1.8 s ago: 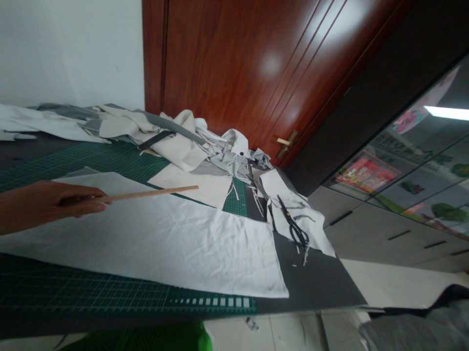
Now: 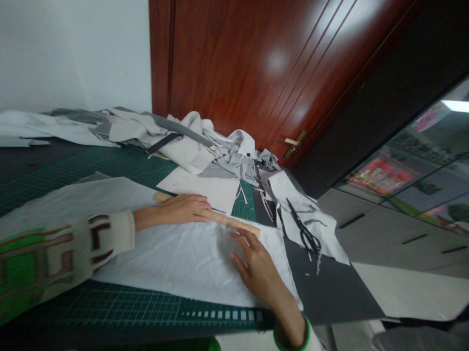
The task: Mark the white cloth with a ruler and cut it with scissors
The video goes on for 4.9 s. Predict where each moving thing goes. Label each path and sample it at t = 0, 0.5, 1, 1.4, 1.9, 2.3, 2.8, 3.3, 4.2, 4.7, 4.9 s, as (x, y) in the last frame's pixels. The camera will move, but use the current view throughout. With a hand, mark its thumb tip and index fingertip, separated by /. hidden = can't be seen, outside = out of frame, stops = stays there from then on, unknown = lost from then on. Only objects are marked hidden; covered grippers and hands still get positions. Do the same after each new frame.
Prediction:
wooden ruler: (208, 214) (202, 216) (199, 214) (197, 214) (197, 213) (197, 213) (198, 214) (198, 213) (205, 212) stops
left hand: (207, 219)/(209, 214) (202, 237)/(216, 227) (203, 243)/(217, 226) (203, 242)/(213, 221) (203, 239)/(212, 221) (200, 239)/(211, 220) (199, 242)/(209, 221) (202, 237)/(209, 218) stops
right hand: (233, 255)/(229, 236) (232, 233)/(226, 221) (230, 226)/(228, 223) (229, 225)/(227, 222) (229, 224)/(227, 221) (229, 224)/(228, 222) (231, 225)/(228, 220) (232, 226)/(226, 221) (313, 245)/(313, 245) (309, 246)/(312, 245) (308, 245)/(310, 244)

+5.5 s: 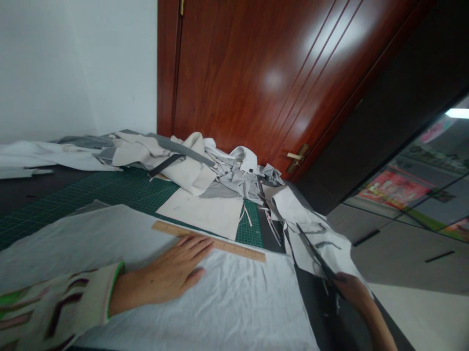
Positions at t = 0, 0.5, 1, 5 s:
wooden ruler: (210, 241) (210, 242) (209, 242) (189, 247)
black scissors: (322, 262) (312, 266) (258, 226) (231, 220)
left hand: (202, 269)/(215, 248) (201, 269)/(214, 248) (201, 271)/(214, 249) (101, 220)/(116, 203)
right hand: (330, 277)/(334, 287) (319, 280)/(324, 290) (266, 237)/(269, 239) unknown

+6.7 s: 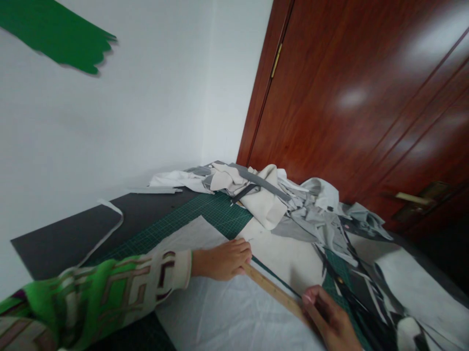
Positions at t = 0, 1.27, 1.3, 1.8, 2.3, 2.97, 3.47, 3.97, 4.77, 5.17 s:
wooden ruler: (276, 291) (242, 265) (241, 265) (238, 261) (234, 258) (229, 253) (227, 252) (227, 252) (220, 248) (218, 246)
left hand: (244, 276)/(247, 266) (205, 236)/(207, 237) (205, 237)/(207, 236) (210, 262)/(221, 250) (207, 269)/(223, 250) (207, 270)/(217, 243) (203, 267)/(215, 243) (205, 267)/(214, 243) (206, 271)/(210, 239) (206, 271)/(209, 238)
right hand: (302, 297)/(304, 309) (284, 305)/(283, 311) (282, 305)/(282, 310) (277, 298)/(274, 299) (272, 300)/(267, 299) (266, 289)/(260, 290) (265, 288)/(260, 286) (265, 287)/(263, 290) (205, 219)/(207, 223) (204, 220)/(203, 224)

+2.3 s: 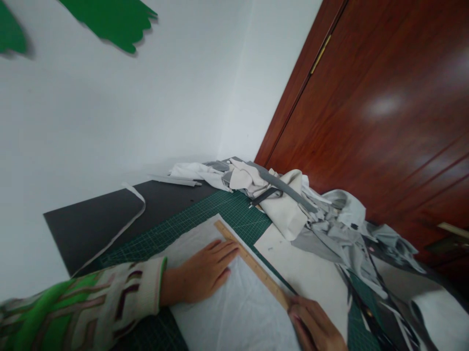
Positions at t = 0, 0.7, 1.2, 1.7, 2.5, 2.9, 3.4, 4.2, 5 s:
wooden ruler: (254, 265) (248, 259) (247, 257) (247, 257) (240, 252) (238, 249) (239, 249) (246, 256) (251, 258)
left hand: (226, 272)/(243, 255) (225, 273)/(237, 245) (223, 270)/(235, 246) (224, 270)/(234, 245) (224, 274)/(230, 240) (224, 274)/(228, 239) (225, 273)/(228, 237) (226, 271)/(228, 239) (223, 268)/(232, 239)
right hand: (294, 319)/(287, 316) (287, 306)/(280, 305) (287, 305)/(280, 301) (286, 303)/(282, 306) (225, 218)/(227, 222) (223, 218)/(221, 222) (226, 221)/(224, 226) (246, 242)/(245, 247) (258, 252)/(254, 255)

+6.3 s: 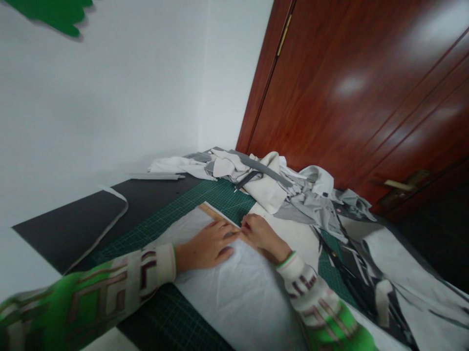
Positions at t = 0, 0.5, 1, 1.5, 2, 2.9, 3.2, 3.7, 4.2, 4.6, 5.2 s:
wooden ruler: (237, 232) (241, 235) (243, 235) (245, 236) (245, 236) (245, 236) (245, 235) (247, 238) (249, 238) stops
left hand: (233, 250)/(242, 235) (233, 250)/(242, 236) (232, 250)/(242, 236) (238, 237)/(246, 238) (242, 236)/(248, 238) (248, 254)/(256, 247) (248, 256)/(256, 245) (247, 256)/(257, 246) (259, 269)/(264, 252) (280, 284)/(276, 261) (278, 283)/(279, 259)
right hand: (245, 228)/(242, 230) (247, 231)/(250, 234) (251, 235)/(257, 238) (248, 235)/(258, 240) (253, 235)/(258, 240) (257, 238)/(259, 240) (255, 239)/(261, 242) (268, 245)/(272, 249) (265, 247)/(271, 248) (275, 245)/(273, 247) (280, 256)/(286, 257)

